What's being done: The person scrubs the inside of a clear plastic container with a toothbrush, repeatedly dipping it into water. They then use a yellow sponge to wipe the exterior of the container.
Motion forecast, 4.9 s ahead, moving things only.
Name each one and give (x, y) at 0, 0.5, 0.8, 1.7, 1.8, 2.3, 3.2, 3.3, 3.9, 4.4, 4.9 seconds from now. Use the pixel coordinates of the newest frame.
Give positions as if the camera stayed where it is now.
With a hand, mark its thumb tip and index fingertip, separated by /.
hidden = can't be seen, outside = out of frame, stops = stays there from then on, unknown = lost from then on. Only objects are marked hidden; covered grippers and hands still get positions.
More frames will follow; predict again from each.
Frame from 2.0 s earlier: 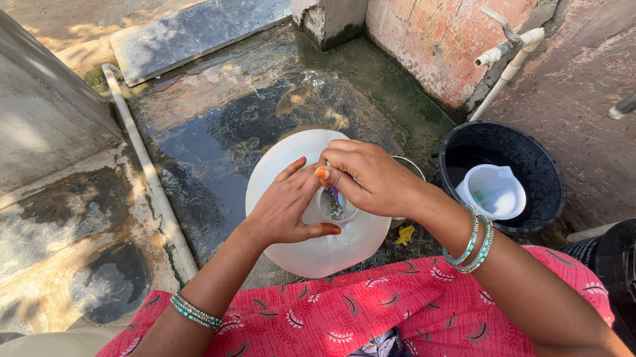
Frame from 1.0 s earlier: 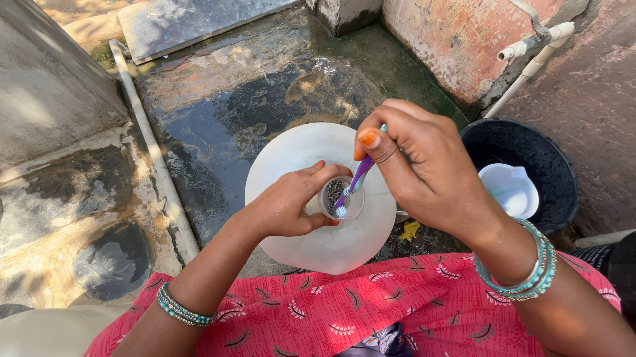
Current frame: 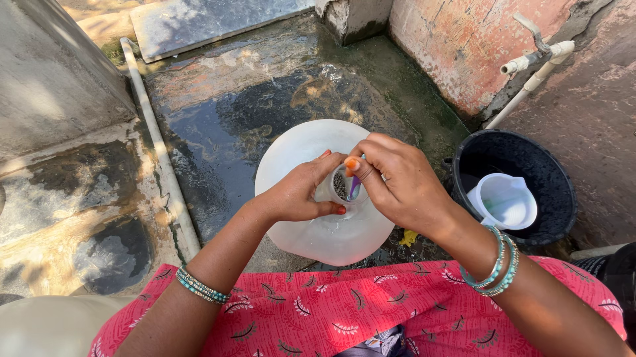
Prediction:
purple and teal toothbrush: (355, 184) (358, 183) (385, 185) hidden hidden hidden hidden hidden (366, 187) (377, 185) (399, 185)
large translucent plastic water jug: (327, 192) (328, 193) (329, 194) (338, 190) (338, 191) (339, 189) (343, 198) (341, 199) (338, 195) stops
left hand: (345, 215)/(355, 165) (346, 217)/(358, 166) (343, 218)/(358, 169) (346, 215)/(361, 165) (346, 213)/(360, 164) (346, 211)/(357, 167) (353, 227)/(361, 195) (353, 229)/(364, 191) (352, 222)/(366, 159) (350, 221)/(365, 171) (346, 221)/(364, 172)
right hand: (350, 159)/(350, 160) (360, 167)/(360, 166) (401, 167)/(404, 174) (357, 174)/(365, 168) (358, 172)/(365, 166) (356, 165)/(363, 164) (351, 192)/(355, 185) (354, 181)/(360, 180) (364, 156)/(366, 170) (383, 163)/(386, 170) (411, 155)/(411, 167)

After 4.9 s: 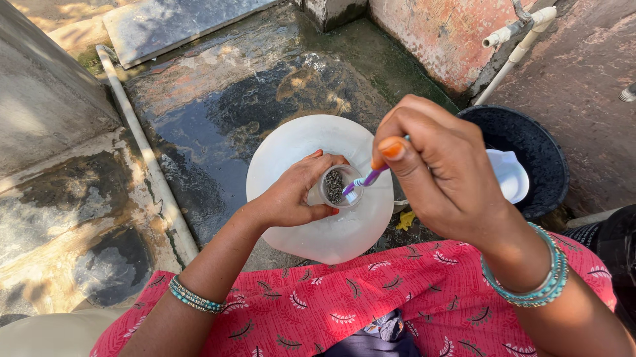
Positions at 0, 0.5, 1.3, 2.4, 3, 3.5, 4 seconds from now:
purple and teal toothbrush: (373, 176) (334, 178) (349, 164) (339, 170) (343, 167) (331, 183) (336, 168)
left hand: (334, 215)/(347, 164) (333, 212)/(342, 156) (343, 231)/(331, 142) (347, 204)/(329, 148) (339, 210)/(325, 151) (334, 217)/(323, 156) (340, 212)/(325, 154)
right hand: (380, 143)/(384, 155) (334, 163)/(334, 159) (344, 147)/(350, 152) (334, 151)/(335, 154) (342, 143)/(344, 156) (325, 168)/(330, 170) (336, 151)/(338, 157)

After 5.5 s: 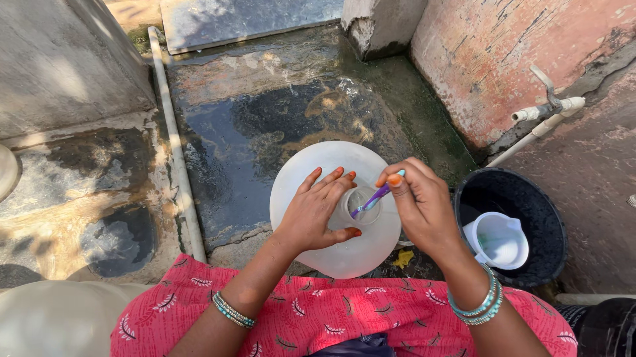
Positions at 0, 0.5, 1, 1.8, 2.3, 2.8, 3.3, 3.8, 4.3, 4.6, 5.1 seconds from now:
purple and teal toothbrush: (380, 193) (379, 198) (378, 205) (404, 208) (397, 197) (384, 196) (371, 203) (369, 205) (367, 206) (392, 205) (367, 212)
right hand: (390, 176)/(384, 183) (390, 183)/(385, 191) (386, 189)/(382, 194) (440, 195)/(427, 195) (428, 175)/(416, 180) (401, 176)/(391, 183) (382, 194)/(374, 194) (379, 195)/(374, 194) (377, 198)/(375, 191) (421, 198)/(411, 191) (377, 204)/(371, 202)

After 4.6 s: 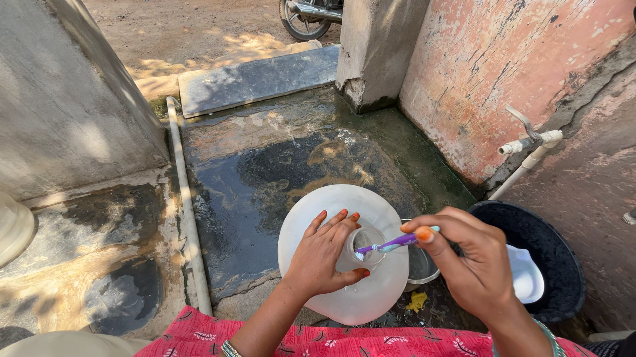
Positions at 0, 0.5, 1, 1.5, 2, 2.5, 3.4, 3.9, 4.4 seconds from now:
purple and teal toothbrush: (396, 242) (373, 250) (377, 250) (371, 245) (391, 257) (366, 246) (369, 244) (370, 249) (397, 247)
large translucent plastic water jug: (343, 254) (344, 258) (340, 252) (340, 252) (342, 253) (338, 252) (335, 251) (327, 255) (334, 253)
left hand: (366, 275)/(356, 228) (367, 279)/(358, 232) (367, 273)/(355, 226) (365, 275)/(357, 226) (366, 275)/(355, 228) (363, 275)/(354, 225) (372, 257)/(362, 217) (361, 274)/(373, 232) (367, 273)/(373, 231)
right hand: (423, 233)/(413, 227) (382, 242)/(376, 240) (388, 242)/(377, 241) (378, 241)/(369, 230) (407, 257)/(400, 246) (373, 240)/(366, 234) (376, 239)/(369, 237) (374, 245)/(370, 242) (425, 234)/(409, 232)

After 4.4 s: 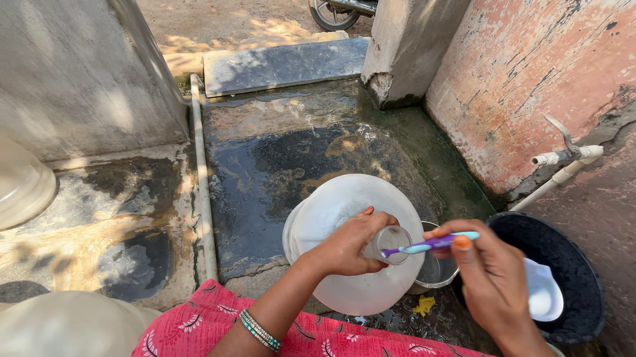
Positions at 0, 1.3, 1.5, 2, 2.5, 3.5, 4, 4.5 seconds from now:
purple and teal toothbrush: (425, 245) (425, 246) (392, 240) (401, 242) (412, 252) (427, 250) (407, 240) (398, 242)
right hand: (458, 235)/(439, 232) (457, 236)/(443, 239) (398, 230)/(395, 231) (415, 235)/(409, 237) (432, 249)/(425, 249) (458, 247)/(443, 244) (420, 232)/(412, 232) (409, 233)/(401, 231)

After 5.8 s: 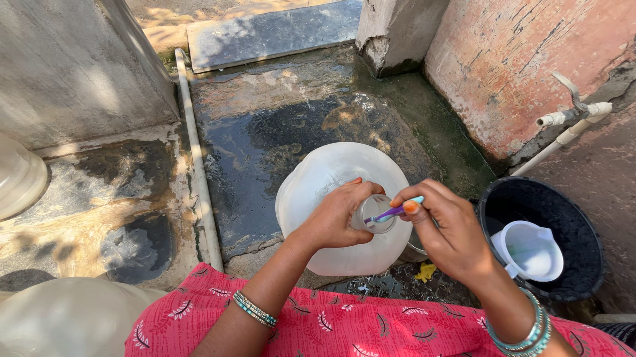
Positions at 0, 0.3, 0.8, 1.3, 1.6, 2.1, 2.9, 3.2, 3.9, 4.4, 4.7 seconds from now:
purple and teal toothbrush: (393, 211) (414, 223) (433, 223) (393, 214) (406, 220) (423, 233) (395, 212) (398, 195) (381, 214) (394, 213) (421, 209)
left hand: (369, 237)/(382, 194) (370, 234)/(380, 191) (369, 232)/(374, 188) (368, 238)/(380, 195) (371, 242)/(384, 199) (371, 241)/(385, 200) (370, 237)/(380, 197) (371, 238)/(383, 196) (376, 250)/(380, 223) (378, 249)/(393, 210) (375, 244)/(391, 205)
right hand: (406, 202)/(397, 202) (440, 224)/(429, 218) (485, 221)/(453, 220) (405, 207)/(395, 206) (426, 217)/(415, 214) (455, 235)/(445, 226) (409, 206)/(402, 204) (413, 186)/(399, 189) (379, 224)/(380, 215) (393, 201)/(390, 212) (457, 190)/(438, 199)

